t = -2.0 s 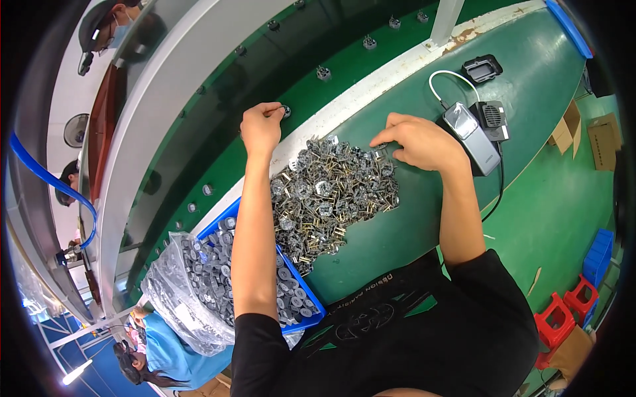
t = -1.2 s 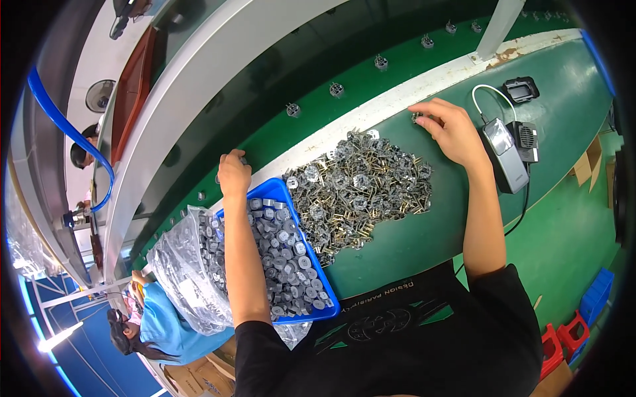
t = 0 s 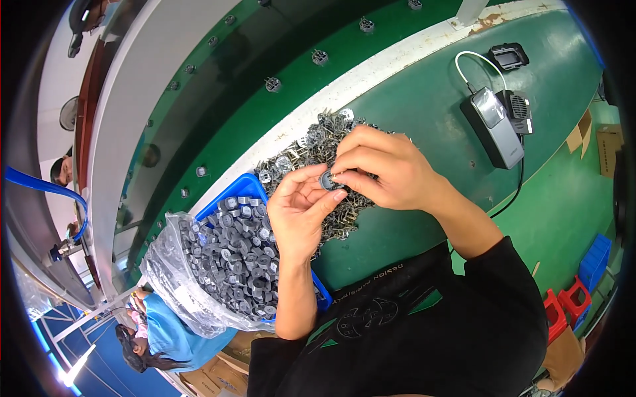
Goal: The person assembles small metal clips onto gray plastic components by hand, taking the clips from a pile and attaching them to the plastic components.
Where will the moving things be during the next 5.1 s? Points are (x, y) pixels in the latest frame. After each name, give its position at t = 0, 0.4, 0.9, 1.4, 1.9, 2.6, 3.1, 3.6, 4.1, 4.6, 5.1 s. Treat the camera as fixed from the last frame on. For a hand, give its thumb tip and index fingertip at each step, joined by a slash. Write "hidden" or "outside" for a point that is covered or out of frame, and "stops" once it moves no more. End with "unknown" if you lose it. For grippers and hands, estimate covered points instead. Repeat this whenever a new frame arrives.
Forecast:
round gray plastic component: (328, 180) (331, 180) (237, 130) (250, 118) stops
round gray plastic component: (202, 172) (202, 172) (201, 165) (201, 162) (234, 152) (325, 170) (327, 174) (236, 134) (233, 124) stops
round gray plastic component: hidden hidden hidden hidden hidden (204, 172) (204, 172) (208, 165) (210, 162) (212, 159) (302, 166)
small pronged metal clip: hidden hidden hidden (353, 112) (371, 100) (334, 157) (326, 172) hidden hidden hidden hidden
small pronged metal clip: hidden hidden hidden hidden hidden hidden hidden hidden hidden (367, 100) (336, 154)
left hand: (340, 195)/(321, 163) (333, 191)/(318, 165) (225, 132)/(223, 129) (210, 158)/(201, 153) (236, 157)/(226, 143) (329, 186)/(315, 156) (333, 186)/(317, 157) (237, 134)/(230, 126) (211, 134)/(208, 131) (213, 158)/(203, 153) (308, 181)/(293, 150)
right hand: (342, 176)/(342, 170) (336, 177)/(331, 172) (375, 115)/(367, 108) (369, 118)/(365, 112) (376, 108)/(366, 101) (345, 157)/(337, 148) (333, 169)/(330, 164) (367, 109)/(355, 97) (355, 114)/(355, 110) (369, 98)/(369, 91) (346, 147)/(340, 135)

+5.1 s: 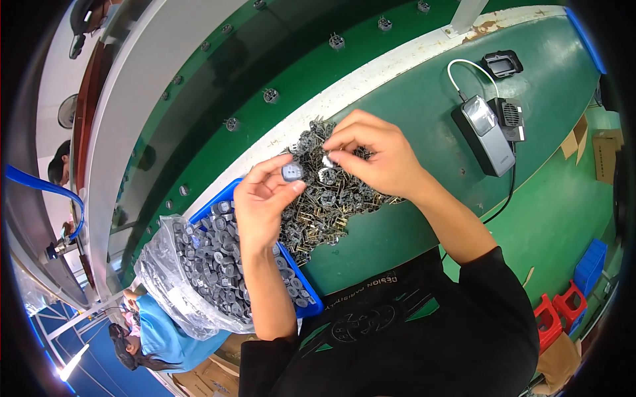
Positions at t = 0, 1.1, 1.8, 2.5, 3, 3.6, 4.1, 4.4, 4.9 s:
round gray plastic component: (292, 172) (310, 193) (318, 186) (234, 126) (251, 108) stops
round gray plastic component: (184, 190) (184, 190) (184, 190) hidden hidden (215, 185) (285, 219) (281, 211) (305, 215)
small pronged metal clip: (327, 160) (323, 179) (316, 182) hidden hidden hidden hidden hidden hidden
small pronged metal clip: hidden hidden hidden hidden (385, 126) (390, 118) (344, 157) (340, 179) (319, 208)
left hand: (300, 186)/(286, 155) (300, 198)/(300, 164) (322, 197)/(308, 166) (230, 125)/(227, 120) (204, 156)/(194, 154) (237, 185)/(220, 177) (321, 220)/(304, 197) (311, 212)/(299, 182) (333, 221)/(319, 190)
right hand: (337, 153)/(331, 142) (332, 182)/(326, 168) (326, 183)/(326, 176) (395, 115)/(390, 112) (397, 126)/(385, 114) (400, 122)/(386, 107) (352, 162)/(337, 151) (346, 185)/(333, 175) (327, 208)/(320, 202)

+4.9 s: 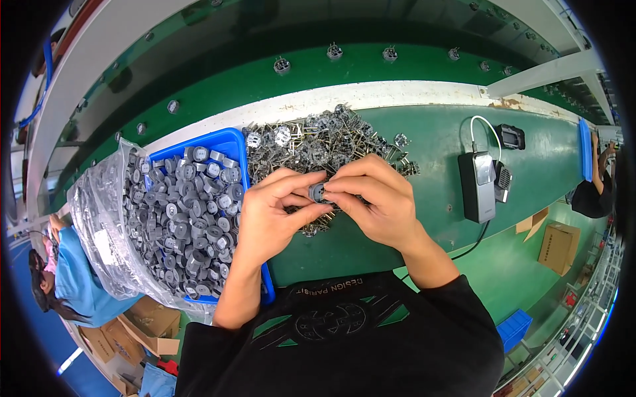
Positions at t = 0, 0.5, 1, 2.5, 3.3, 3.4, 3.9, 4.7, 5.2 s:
round gray plastic component: (318, 193) (299, 182) (226, 82) (298, 59) stops
round gray plastic component: (173, 106) (173, 106) hidden (225, 219) (218, 232) (220, 230) (230, 211) (233, 93) (240, 54)
small pronged metal clip: hidden hidden hidden (325, 181) (271, 204) (272, 204) (271, 195) hidden hidden
left hand: (325, 210)/(324, 172) (306, 195)/(310, 167) (228, 81)/(225, 76) (292, 201)/(277, 163) (304, 202)/(270, 190) (303, 201)/(269, 192) (295, 202)/(258, 191) (235, 100)/(232, 90) (205, 69)/(203, 67)
right hand: (331, 193)/(331, 185) (326, 194)/(314, 174) (380, 139)/(390, 134) (332, 173)/(325, 164) (283, 201)/(279, 197) (284, 200)/(281, 196) (279, 195)/(282, 191) (403, 148)/(399, 133) (426, 135)/(416, 122)

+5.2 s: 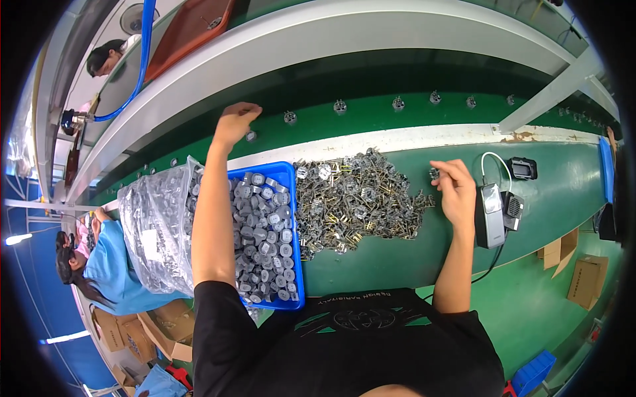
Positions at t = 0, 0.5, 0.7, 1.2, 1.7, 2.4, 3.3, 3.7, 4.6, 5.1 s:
round gray plastic component: (251, 136) (257, 136) (259, 136) (343, 210) (346, 216) (301, 165) (314, 114) stops
round gray plastic component: (212, 142) (212, 142) (212, 142) (212, 142) (212, 142) (212, 142) (247, 134) (271, 130) (335, 199) (343, 197)
small pronged metal clip: (434, 174) (432, 177) (427, 169) (416, 186) (346, 208) hidden hidden hidden hidden hidden
small pronged metal clip: hidden hidden hidden hidden hidden hidden (425, 172) (421, 177) (345, 200) (348, 199)
left hand: (262, 112)/(259, 110) (262, 138)/(259, 130) (269, 141)/(270, 132) (340, 218)/(334, 193) (352, 227)/(345, 201) (297, 165)/(299, 153) (247, 134)/(247, 124) (271, 132)/(271, 125) (318, 191)/(337, 183) (343, 208)/(347, 185)
right hand: (442, 174)/(433, 163) (435, 178)/(429, 167) (428, 174)/(422, 165) (410, 188)/(410, 180) (355, 209)/(355, 203) (410, 187)/(410, 178) (427, 179)/(429, 174) (425, 177)/(427, 169) (351, 204)/(353, 195) (354, 203)/(355, 196)

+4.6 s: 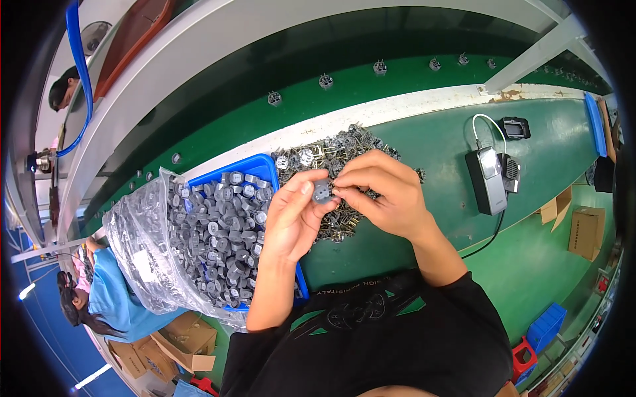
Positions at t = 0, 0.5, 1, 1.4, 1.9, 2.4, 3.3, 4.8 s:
round gray plastic component: (322, 191) (332, 187) (333, 195) (315, 156) (258, 111) (326, 90) stops
round gray plastic component: (176, 158) (176, 158) (176, 158) (176, 158) (176, 158) (192, 139) (328, 233) (272, 102)
small pronged metal clip: hidden hidden hidden hidden (419, 169) (395, 183) (335, 217) hidden
left hand: (302, 181)/(321, 168) (332, 195)/(332, 169) (336, 209)/(333, 174) (286, 167)/(286, 150) (248, 109)/(246, 107) (195, 147)/(190, 140) (336, 228)/(328, 201) (182, 132)/(176, 128)
right hand: (340, 190)/(342, 180) (343, 188)/(344, 180) (342, 194)/(342, 188) (402, 167)/(395, 149) (419, 162)/(419, 155) (425, 148)/(415, 141) (343, 218)/(343, 211) (439, 149)/(434, 140)

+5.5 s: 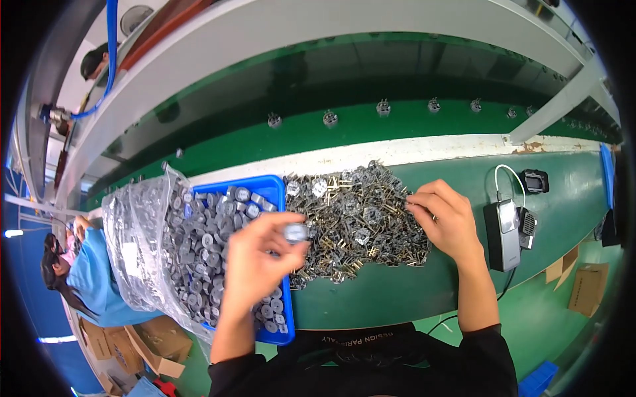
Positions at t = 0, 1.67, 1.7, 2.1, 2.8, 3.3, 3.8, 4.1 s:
round gray plastic component: (295, 232) (248, 138) stops
left hand: (301, 242)/(298, 215) (237, 131)/(232, 130) (231, 130)/(226, 126) (162, 328)/(158, 322) (252, 281)/(204, 279) (242, 286)/(202, 278) (236, 191)/(229, 172) (244, 202)/(245, 183)
right hand: (410, 207)/(413, 202) (431, 218)/(436, 210) (434, 216)/(438, 207) (447, 209)/(442, 201) (439, 182)/(431, 174) (435, 195)/(432, 187) (429, 195)/(430, 186) (425, 197)/(422, 189)

